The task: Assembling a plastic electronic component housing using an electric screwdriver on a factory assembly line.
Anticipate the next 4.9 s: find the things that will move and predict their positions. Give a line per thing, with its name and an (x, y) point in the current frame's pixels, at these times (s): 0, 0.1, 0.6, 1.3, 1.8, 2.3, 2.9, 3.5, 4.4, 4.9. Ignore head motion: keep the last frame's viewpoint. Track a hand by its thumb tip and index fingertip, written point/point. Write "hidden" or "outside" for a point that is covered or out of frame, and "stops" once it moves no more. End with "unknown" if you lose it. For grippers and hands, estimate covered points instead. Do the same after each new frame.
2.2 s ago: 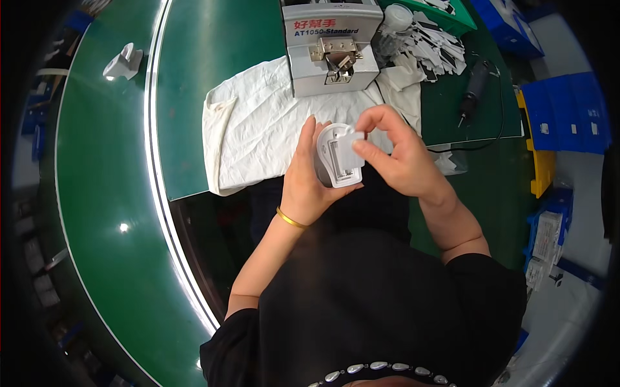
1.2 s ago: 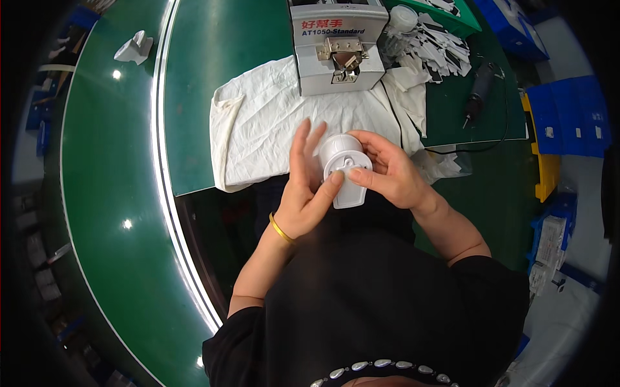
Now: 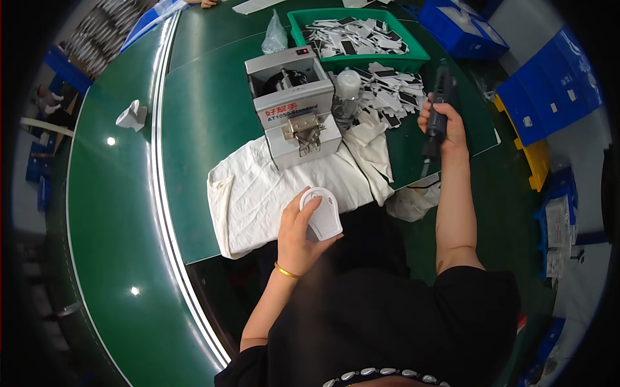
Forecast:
white toilet-shaped plastic housing: (321, 214) (320, 215) (319, 212) (320, 214) (321, 214) (322, 215) (323, 215) (319, 213) (300, 216) (134, 203)
dark electric screwdriver: (438, 112) (424, 102) (304, 62) (366, 127) (358, 141) (348, 141) (343, 136) (433, 95) (430, 113) (432, 112)
right hand: (437, 108)/(427, 94) (431, 99)/(419, 76) (291, 103)/(295, 53) (310, 154)/(313, 100) (304, 174)/(304, 131) (300, 173)/(297, 132) (293, 179)/(288, 135) (420, 72)/(425, 65) (437, 106)/(448, 100) (326, 169)/(323, 158)

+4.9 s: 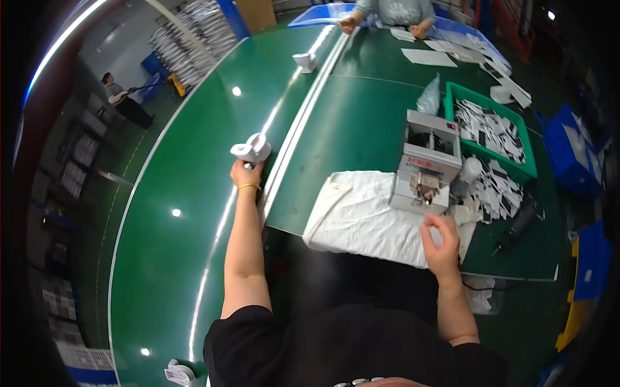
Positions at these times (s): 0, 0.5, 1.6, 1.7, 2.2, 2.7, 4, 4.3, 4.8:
white toilet-shaped plastic housing: (252, 150) (286, 99) stops
white toilet-shaped plastic housing: (179, 372) (179, 372) (179, 372) (179, 372) (179, 372) (179, 372) (179, 372) (188, 340) (368, 232)
left hand: (261, 162)/(249, 161) (299, 161)/(276, 144) (332, 146)/(331, 140) (327, 146)/(326, 141) (334, 151)/(334, 150) (339, 154)/(338, 154) (184, 270)/(166, 261) (185, 313)/(183, 319) (350, 207)/(374, 206)
right hand: (426, 226)/(429, 216) (358, 281)/(355, 273) unknown

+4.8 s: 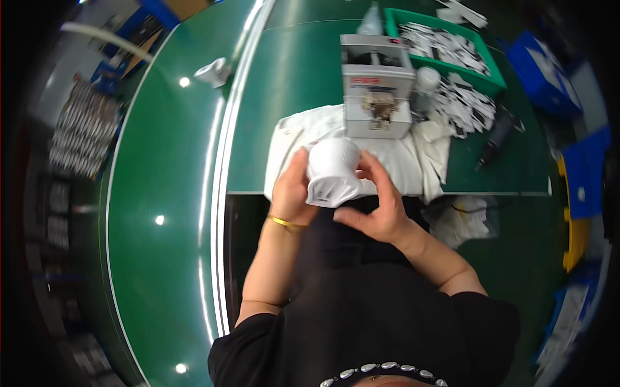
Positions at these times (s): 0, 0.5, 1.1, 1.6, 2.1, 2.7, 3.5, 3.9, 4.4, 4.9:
white toilet-shaped plastic housing: (332, 172) (372, 162) (357, 170) (367, 180) (366, 177) (372, 176) (376, 182) stops
small off-white wiping rag: (432, 150) (432, 150) (432, 150) (432, 150) (441, 150) (443, 132) (433, 91) (402, 167) (399, 184) (408, 180)
left hand: (300, 147)/(327, 141) (376, 210)/(350, 129) (370, 211)/(341, 140) (379, 220)/(357, 152) (378, 216)/(352, 152) (381, 215)/(355, 153) (386, 213)/(370, 160) stops
right hand: (336, 214)/(364, 151) (382, 179)/(383, 150) (425, 139)/(425, 135) (434, 150)/(434, 151) (452, 143)/(456, 136) (448, 124)/(451, 115) (450, 87)/(440, 78) (409, 179)/(390, 162) (409, 192)/(394, 174) (409, 185)/(403, 173)

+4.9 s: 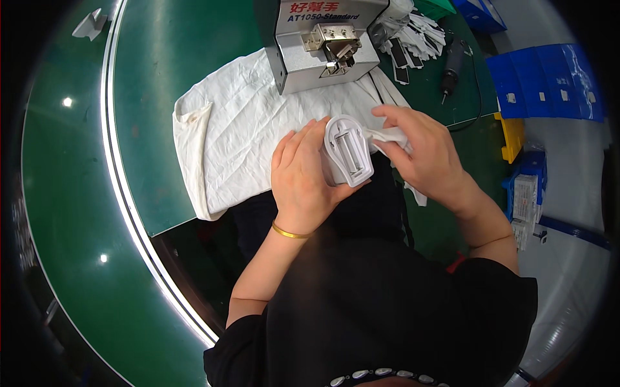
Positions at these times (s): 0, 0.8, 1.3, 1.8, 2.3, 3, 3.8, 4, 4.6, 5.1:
white toilet-shaped plastic housing: (347, 151) (344, 152) (336, 155) (336, 155) (335, 157) (337, 155) (338, 152) (332, 153) (330, 146) (336, 151)
small off-white wiping rag: (392, 139) (378, 140) (368, 141) (370, 145) (379, 144) (384, 176) (377, 167) (356, 191) (338, 185) (364, 183)
left hand: (359, 176)/(326, 124) (357, 176)/(324, 124) (355, 179)/(312, 125) (354, 179)/(311, 123) (354, 181)/(316, 127) (353, 179)/(316, 125) (350, 179)/(316, 124) (348, 178)/(312, 125) (341, 172)/(313, 125) (353, 177)/(317, 122)
right hand: (386, 141)/(376, 128) (375, 141)/(366, 128) (371, 143)/(361, 132) (370, 146)/(357, 138) (371, 145)/(365, 135) (384, 178)/(376, 171) (378, 162)/(368, 154) (360, 186)/(350, 183) (345, 181)/(334, 178) (371, 177)/(368, 175)

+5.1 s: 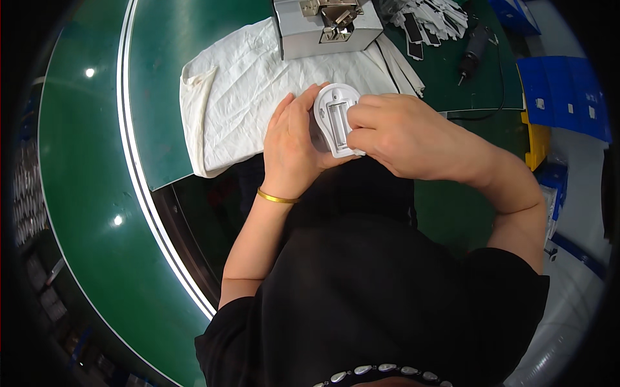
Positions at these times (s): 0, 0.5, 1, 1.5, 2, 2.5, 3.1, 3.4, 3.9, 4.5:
small off-white wiping rag: (358, 152) (361, 135) (364, 118) (367, 100) (386, 71) (391, 30) (396, 61) stops
white plastic battery cover: hidden hidden hidden hidden hidden hidden (420, 37) (432, 38) (345, 127) (342, 135)
left hand: (354, 148)/(317, 88) (354, 149)/(319, 86) (346, 143)/(321, 87) (351, 152)/(315, 86) (349, 152)/(304, 75) (344, 154)/(303, 81) (342, 153)/(303, 84) (341, 151)/(305, 82) (349, 151)/(308, 80) (348, 158)/(320, 89)
right hand: (369, 148)/(365, 144) (368, 137)/(370, 133) (364, 157)/(368, 150) (372, 102)/(360, 93) (375, 77)/(367, 67) (378, 35)/(389, 5) (408, 32)/(413, 25) (418, 37)/(424, 29) (350, 117)/(340, 100) (345, 119)/(341, 72)

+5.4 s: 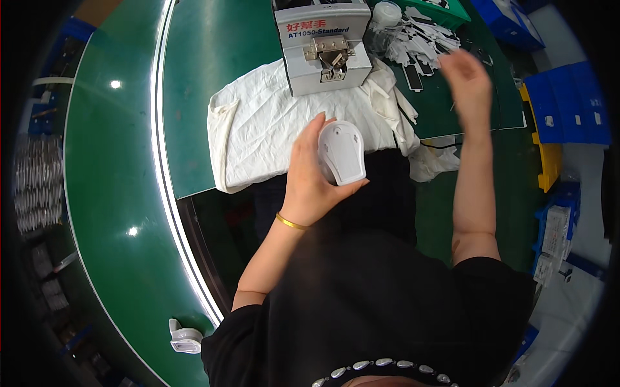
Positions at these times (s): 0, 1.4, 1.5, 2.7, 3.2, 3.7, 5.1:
white toilet-shaped plastic housing: (342, 153) (343, 147) (343, 148) (342, 147) (343, 147) (343, 146) (136, 117)
dark electric screwdriver: (477, 56) outside outside (445, 74) (431, 57) (426, 49) (467, 96)
left hand: (363, 185)/(323, 116) (354, 179)/(356, 138) stops
right hand: (435, 71)/(447, 57) outside outside (353, 82)/(363, 25) (335, 78)/(350, 44) (335, 82)/(341, 43) (469, 63)/(474, 51)

